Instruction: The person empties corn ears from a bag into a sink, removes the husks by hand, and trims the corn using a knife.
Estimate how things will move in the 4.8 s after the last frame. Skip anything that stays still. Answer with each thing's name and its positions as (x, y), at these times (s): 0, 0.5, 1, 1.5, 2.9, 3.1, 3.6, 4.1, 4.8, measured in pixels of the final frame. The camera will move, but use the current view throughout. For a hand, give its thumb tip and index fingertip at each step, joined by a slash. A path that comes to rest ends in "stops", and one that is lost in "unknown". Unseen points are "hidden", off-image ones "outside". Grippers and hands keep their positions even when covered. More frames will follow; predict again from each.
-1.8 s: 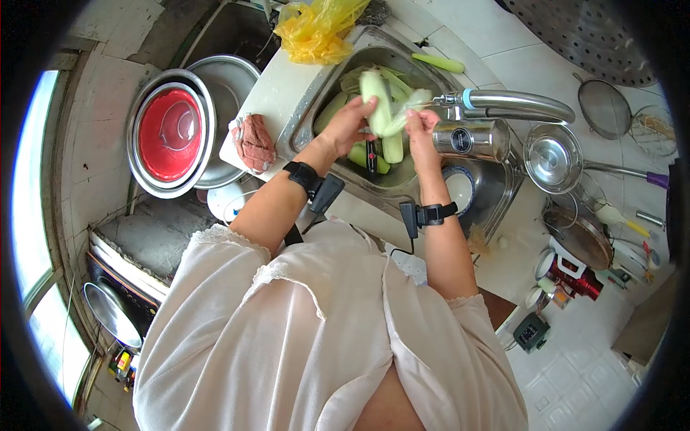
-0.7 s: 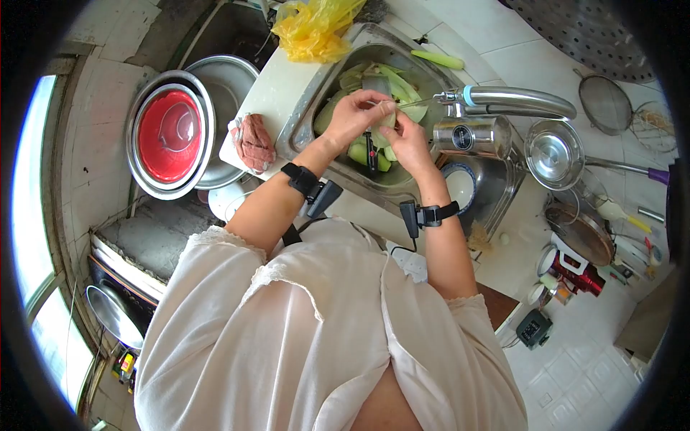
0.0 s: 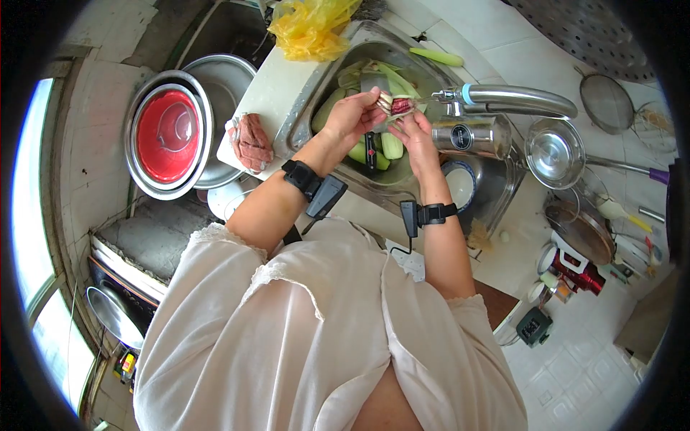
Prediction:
pale green corn ear: (396, 110) (389, 118) (395, 124) (401, 124) (413, 83) (395, 89) (379, 89) (352, 103) (348, 115)
green corn ear in husk: (364, 155) (364, 155) (364, 155) (364, 155) (364, 155) (364, 155) (364, 155) (364, 155) (398, 122)
left hand: (375, 89)/(383, 96) (394, 94)/(390, 98) (386, 96)/(389, 95) (369, 80)/(365, 84) (389, 112)/(374, 111) (401, 82)/(407, 97) (382, 81)/(390, 86) (355, 112)/(342, 95) (392, 137)/(403, 113)
right hand: (408, 111)/(402, 102) (404, 104)/(396, 103) (410, 110)/(404, 115) (420, 107)/(417, 113) (430, 92)/(407, 85) (386, 103)/(392, 97) (418, 117)/(420, 117) (390, 152)/(383, 142) (395, 134)/(407, 118)

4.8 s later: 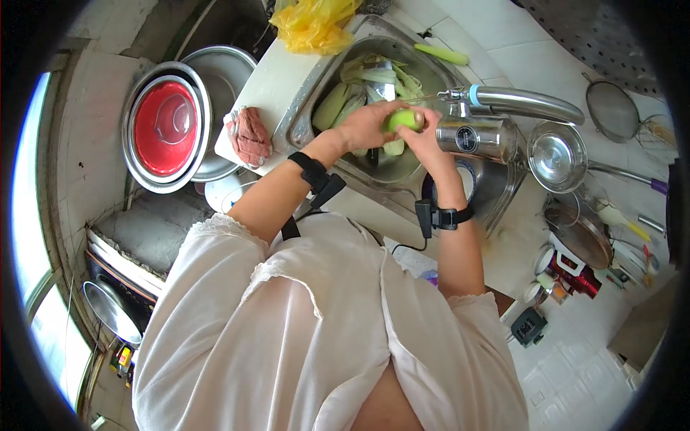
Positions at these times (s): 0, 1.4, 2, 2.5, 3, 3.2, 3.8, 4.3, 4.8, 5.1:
green corn ear in husk: (402, 121) (398, 109) (395, 106) (392, 112) (399, 113) (398, 110) (401, 113) (415, 119) (403, 127) (399, 127)
left hand: (394, 135)/(406, 110) (392, 104)/(402, 106) (395, 110)/(397, 94) (389, 106)/(394, 99) (400, 103)/(406, 99) (393, 92)/(403, 93) (390, 94)/(400, 99) (409, 110)/(404, 95) (408, 106)/(408, 106) (390, 90)/(391, 101)
right hand: (398, 131)/(411, 115) (398, 109)/(398, 102) (413, 104)/(417, 97) (404, 105)/(407, 104) (411, 100)/(413, 100) (412, 101)/(413, 100) (413, 108)/(418, 101) (433, 116)/(437, 102) (418, 111)/(421, 101) (415, 114)/(414, 103)

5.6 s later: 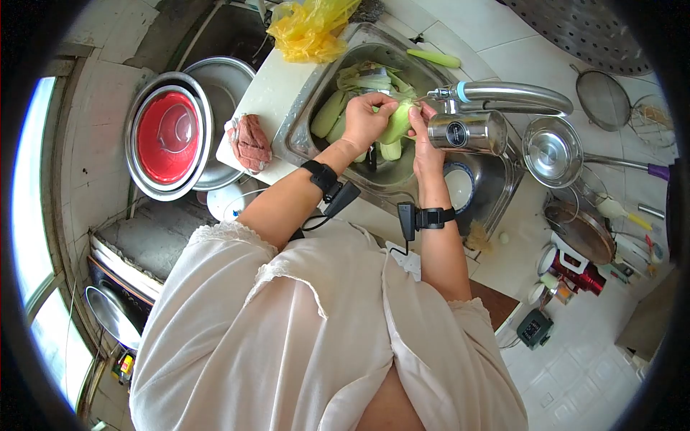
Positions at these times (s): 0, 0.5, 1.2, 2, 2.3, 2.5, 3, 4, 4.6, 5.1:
green corn ear in husk: (396, 122) (416, 108) (390, 101) (378, 99) (393, 110) (391, 112) (391, 103) (346, 114) (406, 164) (410, 172)
cleaver with black handle: (371, 151) (371, 151) (371, 151) (371, 151) (371, 151) (371, 151) (371, 151) (377, 135) (484, 172) (489, 192)
left hand: (396, 106)/(393, 106) (352, 92)/(350, 95) (399, 110)/(395, 92) (379, 91)/(382, 89) (392, 106)/(395, 95) (382, 100)/(389, 97) (400, 114)/(400, 94) (353, 96)/(360, 105) (405, 182)/(401, 156) (410, 188)/(400, 165)
right hand: (413, 110)/(416, 102) (444, 117)/(449, 106) (394, 103)/(402, 86) (424, 116)/(433, 105) (399, 104)/(399, 98) (399, 109)/(398, 101) (402, 108)/(398, 101) (368, 148)/(380, 147) (447, 180)/(441, 183) (463, 210)/(452, 222)

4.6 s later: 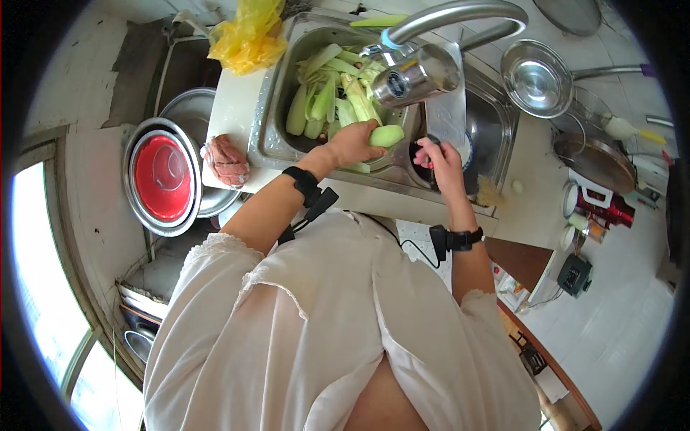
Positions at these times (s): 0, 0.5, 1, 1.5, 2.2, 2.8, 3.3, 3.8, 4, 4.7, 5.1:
green corn ear in husk: (383, 136) (391, 143) (390, 143) (389, 141) (388, 140) (364, 130) (356, 123) (331, 108) (331, 111) (332, 85) (336, 88)
cleaver with black handle: (443, 116) (455, 134) (416, 133) (419, 130) (403, 125) (349, 96) (332, 101) (335, 84) (343, 86) (270, 130) (270, 130)
left hand: (385, 154)/(377, 129) (394, 159)/(380, 138) (393, 158)/(379, 139) (392, 155)/(379, 141) (393, 155)/(377, 141) (371, 146)/(354, 133) (362, 139)/(345, 127) (344, 125)/(332, 102) (344, 129)/(333, 104) (329, 92)/(336, 75) (329, 83)/(341, 74)
right hand: (426, 139)/(424, 144) (453, 167)/(448, 182) (423, 158)/(424, 173) (427, 156)/(429, 174) (404, 141)/(413, 151) (380, 125)/(389, 136) (377, 129)/(389, 139) (368, 103)/(385, 103) (367, 108)/(379, 104) (349, 70)/(347, 73) (348, 73)/(345, 74)

